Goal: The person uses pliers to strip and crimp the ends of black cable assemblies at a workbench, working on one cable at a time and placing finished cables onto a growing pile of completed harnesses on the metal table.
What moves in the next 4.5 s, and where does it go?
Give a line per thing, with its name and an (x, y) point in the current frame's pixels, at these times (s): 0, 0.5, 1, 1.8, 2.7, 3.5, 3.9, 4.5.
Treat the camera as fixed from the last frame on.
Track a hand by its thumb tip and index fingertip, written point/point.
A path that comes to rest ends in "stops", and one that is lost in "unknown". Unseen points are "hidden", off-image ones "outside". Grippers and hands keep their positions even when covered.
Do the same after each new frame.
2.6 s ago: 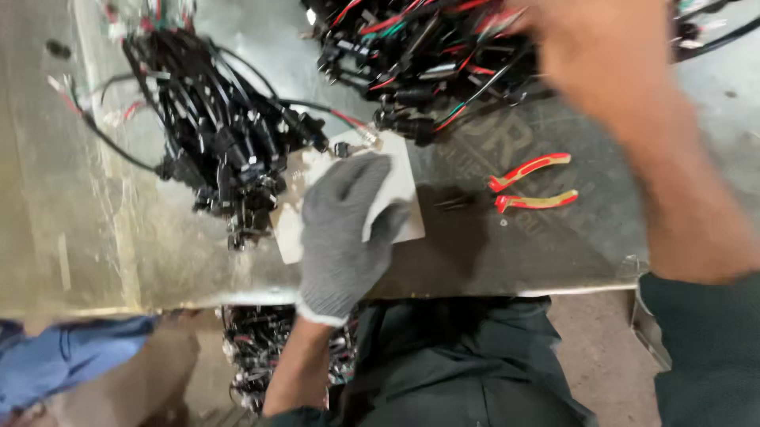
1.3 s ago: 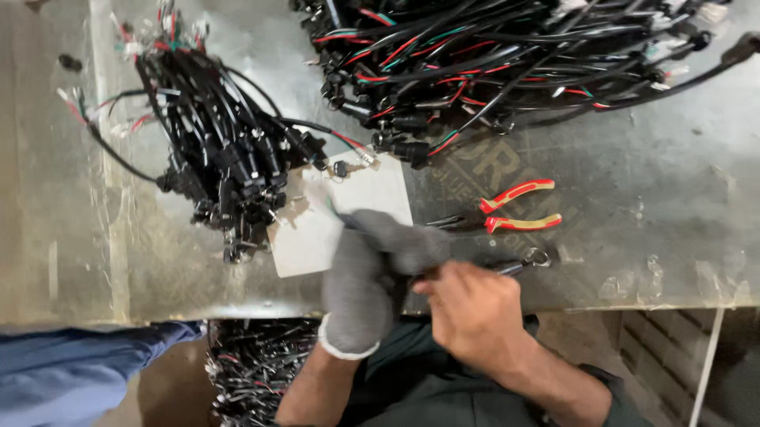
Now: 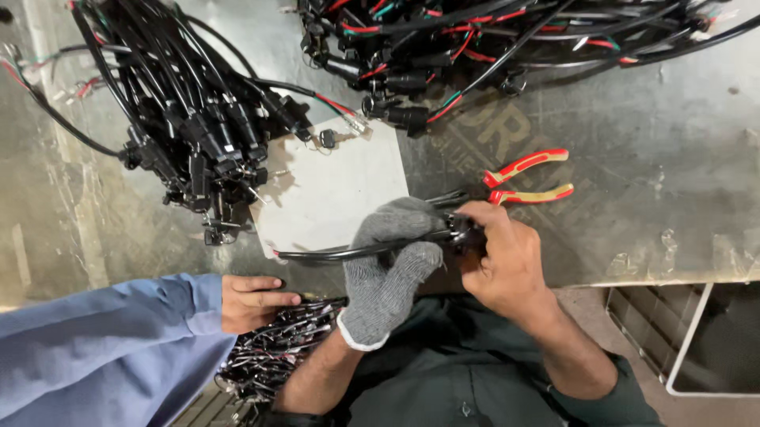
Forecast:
red and yellow pliers: (503, 186) (503, 186) (503, 186) (503, 186) (503, 186) (503, 186) (503, 186) (494, 252)
black cable with key switch: (386, 247) (315, 230) (325, 234) (351, 207) (434, 143) (543, 184) (485, 151) (533, 181)
left hand: (436, 249)/(423, 216) (447, 273)/(424, 205) (440, 261)/(435, 208) (446, 284)/(456, 233) (436, 238)/(441, 189) (438, 262)/(438, 219) (415, 256)/(431, 239) (419, 271)/(429, 239)
right hand: (465, 239)/(465, 204) (469, 253)/(459, 229) (450, 256)/(448, 225) (459, 266)/(445, 250) (446, 264)/(471, 214) (475, 241)/(458, 230) (478, 229)/(518, 166) (480, 244)/(475, 203)

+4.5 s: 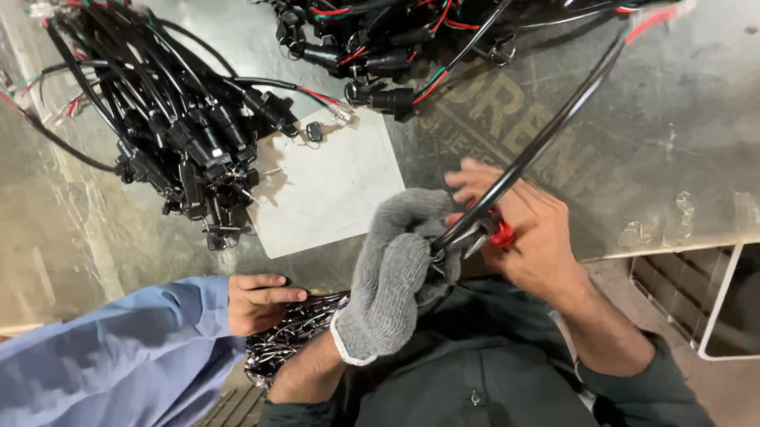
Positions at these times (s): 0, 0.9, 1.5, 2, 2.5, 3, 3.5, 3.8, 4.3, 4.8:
red and yellow pliers: (498, 231) (487, 222) (498, 248) (489, 247) (478, 215) (516, 163) stops
black cable with key switch: (528, 154) (498, 156) (531, 152) (554, 192) (491, 118) hidden hidden hidden hidden hidden
black cable with key switch: hidden hidden hidden hidden hidden (413, 10) (522, 160) (540, 151) (409, 267) (611, 345)
left hand: (417, 260)/(425, 225) (448, 284)/(419, 200) (442, 263)/(435, 225) (463, 326)/(475, 242) (430, 251)/(407, 190) (337, 177)/(308, 116) (468, 306)/(478, 272) (428, 237)/(437, 211) (404, 263)/(420, 220) (557, 378)/(563, 347)
right hand: (483, 224)/(473, 182) (467, 222)/(464, 201) (483, 249)/(499, 231) (445, 248)/(473, 236) (471, 199)/(479, 174) (404, 14)/(403, 0) (563, 175)/(534, 166) (526, 235)/(494, 240) (443, 280)/(440, 250) outside

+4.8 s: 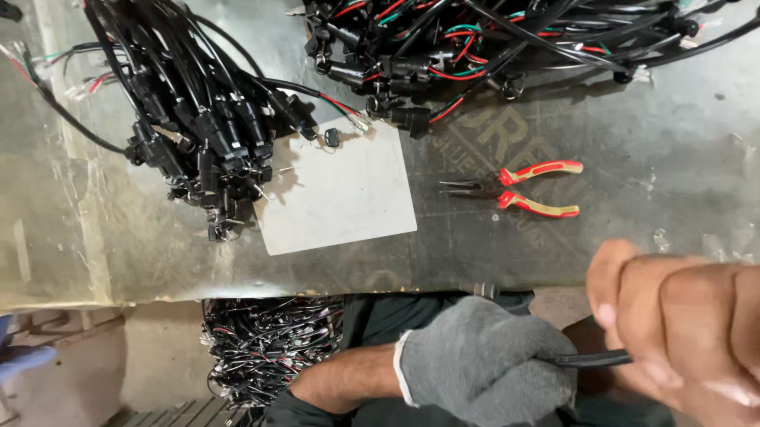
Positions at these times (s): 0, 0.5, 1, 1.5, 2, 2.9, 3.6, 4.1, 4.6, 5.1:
red and yellow pliers: (517, 189) (517, 189) (517, 189) (517, 189) (517, 189) (517, 189) (495, 244) (491, 247) (497, 261) (486, 258)
black cable with key switch: (594, 358) (414, 175) (342, 210) (393, 178) (422, 166) (417, 126) (576, 215) (530, 167) (540, 173) (540, 178)
left hand: (540, 391)/(546, 363) (424, 249)/(450, 232) (443, 265)/(417, 211) (453, 257)/(446, 212) (470, 273)/(479, 217) (419, 219)/(435, 197) (439, 278)/(433, 245) (461, 271)/(447, 204) (462, 276)/(447, 225) (452, 268)/(452, 204)
right hand: (751, 347)/(727, 375) (453, 259)/(435, 214) (479, 257)/(465, 219) (471, 257)/(479, 223) (479, 262)/(462, 250) (463, 250)/(506, 187) (466, 234)/(493, 217) (477, 253)/(480, 225) (484, 266)/(492, 244) (470, 264)/(488, 240)

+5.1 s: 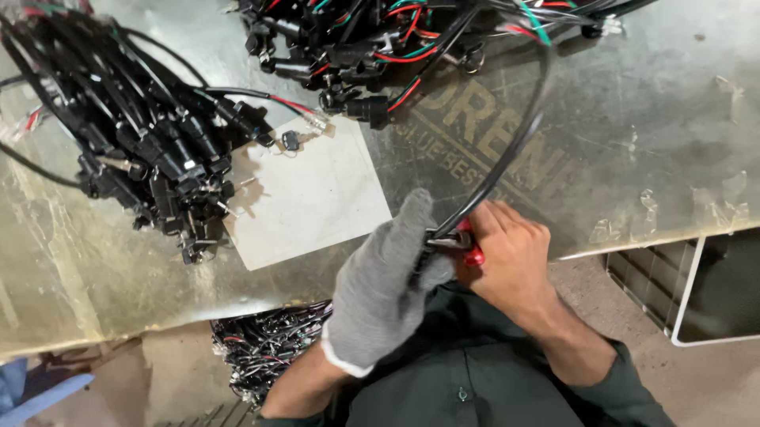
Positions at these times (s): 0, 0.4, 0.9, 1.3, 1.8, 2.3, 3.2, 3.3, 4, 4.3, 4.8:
red and yellow pliers: (470, 242) (458, 223) (478, 165) stops
black cable with key switch: (511, 154) (436, 232) hidden hidden hidden hidden hidden hidden hidden hidden hidden
black cable with key switch: hidden hidden (465, 11) (519, 141) (449, 281) (359, 253) (377, 202) (349, 222) (329, 209) (363, 156) (350, 178)
left hand: (432, 261)/(421, 196) (423, 274)/(407, 211) (295, 199)/(243, 148) (452, 264)/(434, 213) (461, 289)/(460, 252) (344, 268)/(380, 235) (381, 242)/(407, 215) (405, 241)/(403, 215) (433, 258)/(416, 188) (450, 271)/(412, 211) (442, 255)/(446, 218)
right hand: (456, 250)/(471, 223) (432, 234)/(452, 196) (433, 50)/(431, 38) (467, 217)/(462, 190) (435, 324)/(426, 313) (416, 271)/(428, 233) (449, 242)/(410, 231) (454, 229)/(430, 219) (456, 247)/(449, 218) (469, 230)/(448, 221) (447, 245)/(454, 244)

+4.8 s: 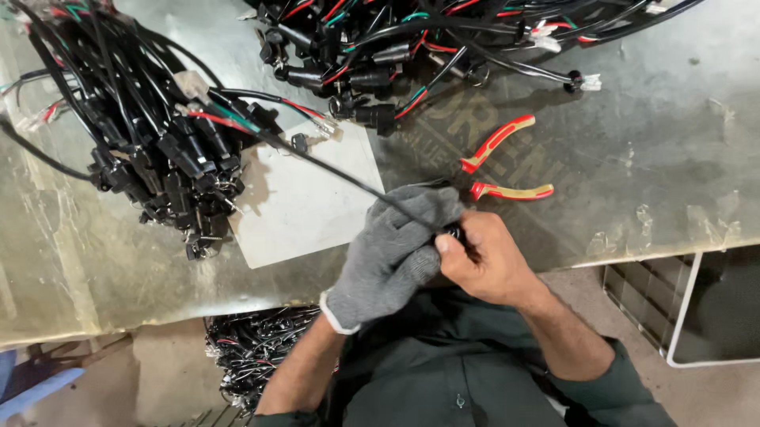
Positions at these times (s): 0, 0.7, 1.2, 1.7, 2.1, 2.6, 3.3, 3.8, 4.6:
red and yellow pliers: (484, 176) (484, 176) (532, 199) (471, 233) (466, 244) (476, 249) (476, 254) (465, 222) (460, 184)
black cable with key switch: (356, 184) (370, 133) (472, 163) (505, 162) (482, 159) (485, 154) (530, 240) (447, 166) hidden
left hand: (444, 262)/(449, 226) (416, 219)/(420, 181) (415, 265)/(436, 248) (410, 266)/(407, 197) (438, 270)/(415, 211) (412, 274)/(421, 225) (452, 330)/(459, 240) (407, 263)/(384, 233) (416, 195)/(360, 105)
right hand: (448, 254)/(455, 254) (433, 262)/(453, 195) (481, 215)/(492, 185) (458, 231)/(470, 220) (449, 249)/(453, 219) (466, 258)/(475, 234) (421, 261)/(459, 251) (439, 223)/(474, 186) (511, 116)/(516, 109)

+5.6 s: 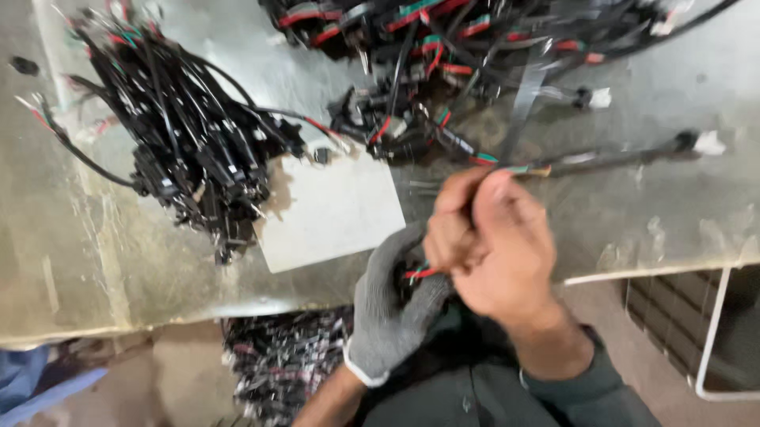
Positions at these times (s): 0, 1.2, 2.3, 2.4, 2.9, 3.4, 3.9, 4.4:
red and yellow pliers: (457, 190) (457, 190) (457, 190) (457, 190) (457, 190) (457, 190) (457, 190) (511, 152)
black cable with key switch: (499, 172) (571, 334) (317, 253) (324, 236) (357, 198) (341, 229) (367, 172) (379, 160)
black cable with key switch: (558, 161) (558, 161) (558, 161) (558, 161) (558, 161) (558, 161) (558, 161) (560, 121)
left hand: (435, 288)/(409, 243) (525, 371)/(534, 346) (434, 268)/(393, 194) (431, 266)/(391, 191) (444, 261)/(413, 200) (448, 289)/(449, 244) (432, 254)/(442, 233) (403, 252)/(414, 226)
right hand: (512, 208)/(457, 242) (704, 328)/(703, 332) (468, 252)/(449, 220) (468, 251)/(451, 219) (458, 248)/(453, 240) (441, 281)/(422, 265) (452, 242)/(448, 219) (478, 198)/(505, 157)

